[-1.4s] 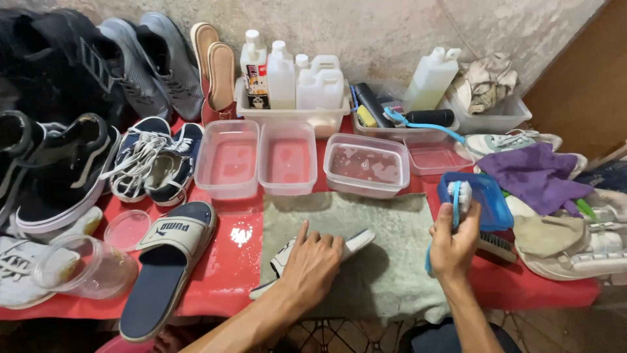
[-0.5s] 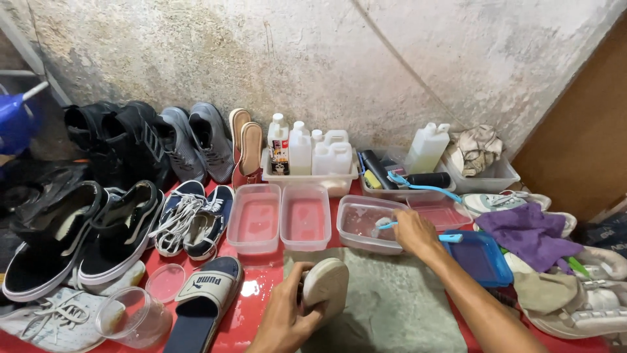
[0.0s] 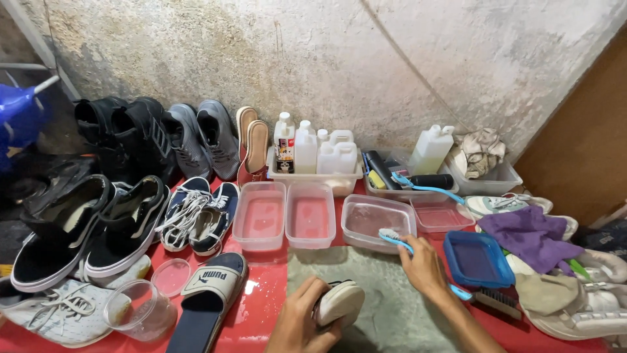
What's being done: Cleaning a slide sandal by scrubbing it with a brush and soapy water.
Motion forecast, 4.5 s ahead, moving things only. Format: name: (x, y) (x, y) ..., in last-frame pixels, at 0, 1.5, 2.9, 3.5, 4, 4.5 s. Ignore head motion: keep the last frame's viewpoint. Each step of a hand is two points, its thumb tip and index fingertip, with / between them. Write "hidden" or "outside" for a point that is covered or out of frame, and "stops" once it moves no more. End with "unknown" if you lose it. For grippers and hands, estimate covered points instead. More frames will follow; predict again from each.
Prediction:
white and navy Puma slide sandal: (336, 306) (341, 256) (358, 340) (356, 341) (363, 341) (363, 341)
light blue scrub brush with white bristles: (423, 263) (439, 209) (402, 352) (409, 341) (418, 328) (432, 328)
left hand: (340, 321)/(336, 300) (363, 256)/(368, 252) outside outside outside outside
right hand: (401, 247)/(401, 240) (426, 205)/(432, 209) outside/(386, 342) outside/(385, 350) outside outside

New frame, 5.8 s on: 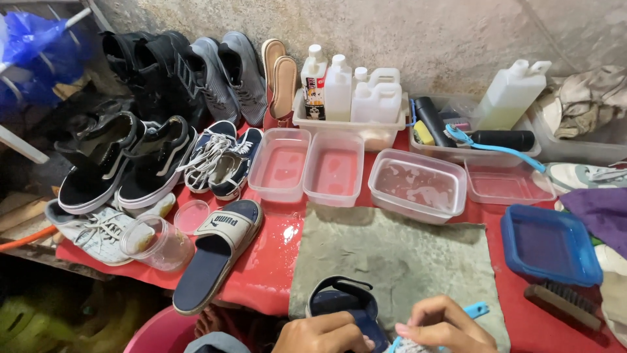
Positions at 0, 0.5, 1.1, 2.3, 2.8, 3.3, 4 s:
white and navy Puma slide sandal: (345, 312) (346, 316) (343, 323) (334, 311) (345, 317) (328, 313) (304, 323)
light blue scrub brush with white bristles: (436, 330) (434, 320) (415, 329) (401, 336) (443, 321) (453, 324) (420, 316)
left hand: (370, 345)/outside outside outside (335, 322)/(329, 334) (390, 329)/(387, 304) (382, 316)/(376, 308) (363, 320)/(356, 322)
right hand: outside/(393, 351) outside outside (382, 349)/(382, 313) (417, 327)/(422, 292) (406, 324)/(407, 297) (391, 328)/(379, 310)

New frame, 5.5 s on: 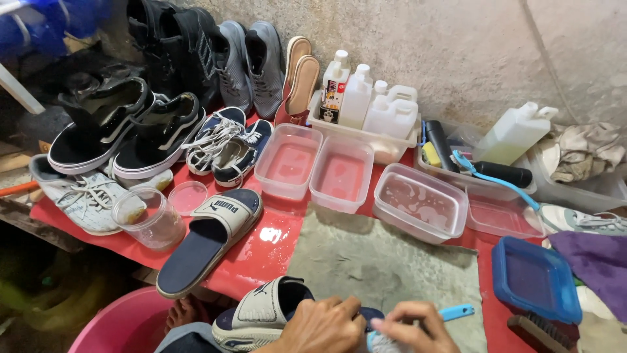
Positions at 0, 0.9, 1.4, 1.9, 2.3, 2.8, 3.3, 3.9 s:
light blue scrub brush with white bristles: (416, 329) (427, 321) (427, 321) (422, 324) (427, 315) (423, 317) (421, 317) (411, 324)
left hand: (355, 323)/(344, 326) (357, 323)/(344, 323) (357, 325)/(343, 324) (353, 323)/(342, 322) (352, 326)/(342, 324) (359, 348)/(342, 326) (343, 335)/(343, 330) (344, 331)/(343, 328)
right hand: (377, 332)/(374, 319) (399, 326)/(385, 318) (394, 333)/(381, 323) (384, 327)/(377, 318) (395, 327)/(391, 311) (384, 334)/(385, 313) (383, 333)/(389, 307) (381, 337)/(385, 308)

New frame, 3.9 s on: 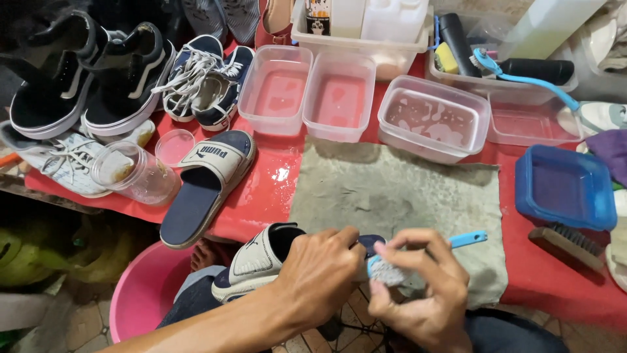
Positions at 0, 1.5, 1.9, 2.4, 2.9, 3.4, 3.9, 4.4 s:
white and navy Puma slide sandal: (290, 263) (335, 255) (354, 253) (366, 255) (349, 247) (328, 247) (315, 251) (302, 251)
light blue scrub brush with white bristles: (416, 257) (458, 253) (463, 270) (465, 268) (474, 252) (486, 250) (474, 249) (467, 249)
left hand: (346, 267)/(346, 264) (382, 255)/(375, 258) (388, 255)/(387, 263) (401, 248)/(392, 266) (389, 250)/(387, 257) (379, 246)/(375, 248) (372, 251)/(364, 245) (368, 268)/(353, 249)
right hand: (383, 272)/(386, 242) (434, 279)/(426, 255) (459, 289)/(440, 262) (454, 280)/(440, 255) (451, 285)/(440, 259) (444, 278)/(429, 254) (418, 268)/(419, 243) (407, 261)/(411, 239)

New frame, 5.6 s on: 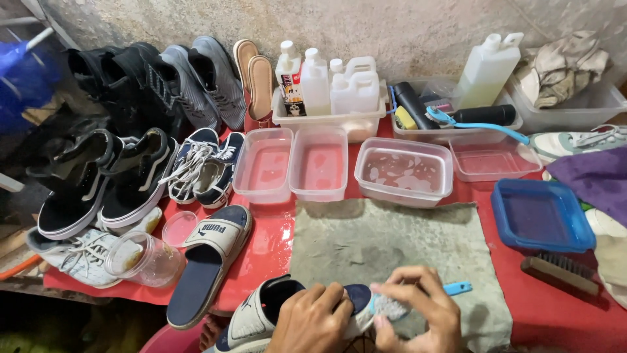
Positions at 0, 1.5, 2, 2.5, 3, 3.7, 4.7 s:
light blue scrub brush with white bristles: (411, 300) (410, 297) (409, 299) (396, 299) (393, 308) (398, 303) (401, 302)
left hand: (359, 316)/(341, 309) (359, 322)/(336, 307) (358, 322)/(335, 309) (348, 314)/(335, 311) (361, 329)/(336, 313) (356, 330)/(336, 317) (351, 318)/(335, 314)
right hand: (376, 311)/(369, 289) (376, 313)/(366, 289) (373, 312)/(368, 287) (384, 309)/(373, 281) (374, 325)/(369, 302) (365, 328)/(362, 302) (362, 315)/(362, 298)

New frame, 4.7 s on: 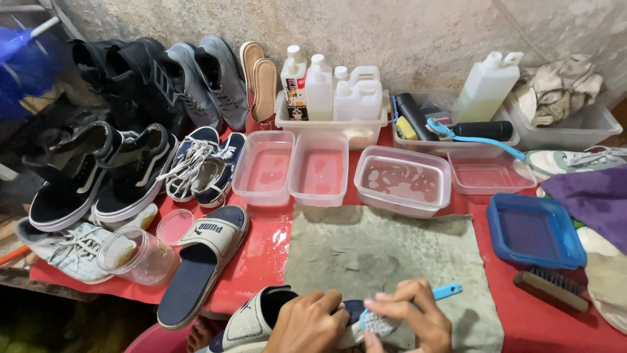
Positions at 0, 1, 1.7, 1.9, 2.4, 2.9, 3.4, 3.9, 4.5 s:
white and navy Puma slide sandal: (288, 322) (289, 321) (288, 320) (288, 317) (282, 312) (280, 314) (276, 317) (282, 312) (288, 312)
left hand: (347, 324)/(332, 320) (344, 319)/(332, 317) (343, 316)/(332, 317) (341, 311)/(331, 315) (352, 318)/(334, 311) (357, 325)/(338, 310) (351, 319)/(336, 313) (352, 317)/(339, 309) (357, 304)/(346, 309)
right hand: (362, 322)/(363, 304) (366, 317)/(368, 299) (361, 325)/(362, 307) (363, 324)/(363, 307) (371, 320)/(371, 301) (371, 312)/(374, 294) (360, 313)/(363, 295) (373, 317)/(372, 296) (379, 331)/(377, 310)

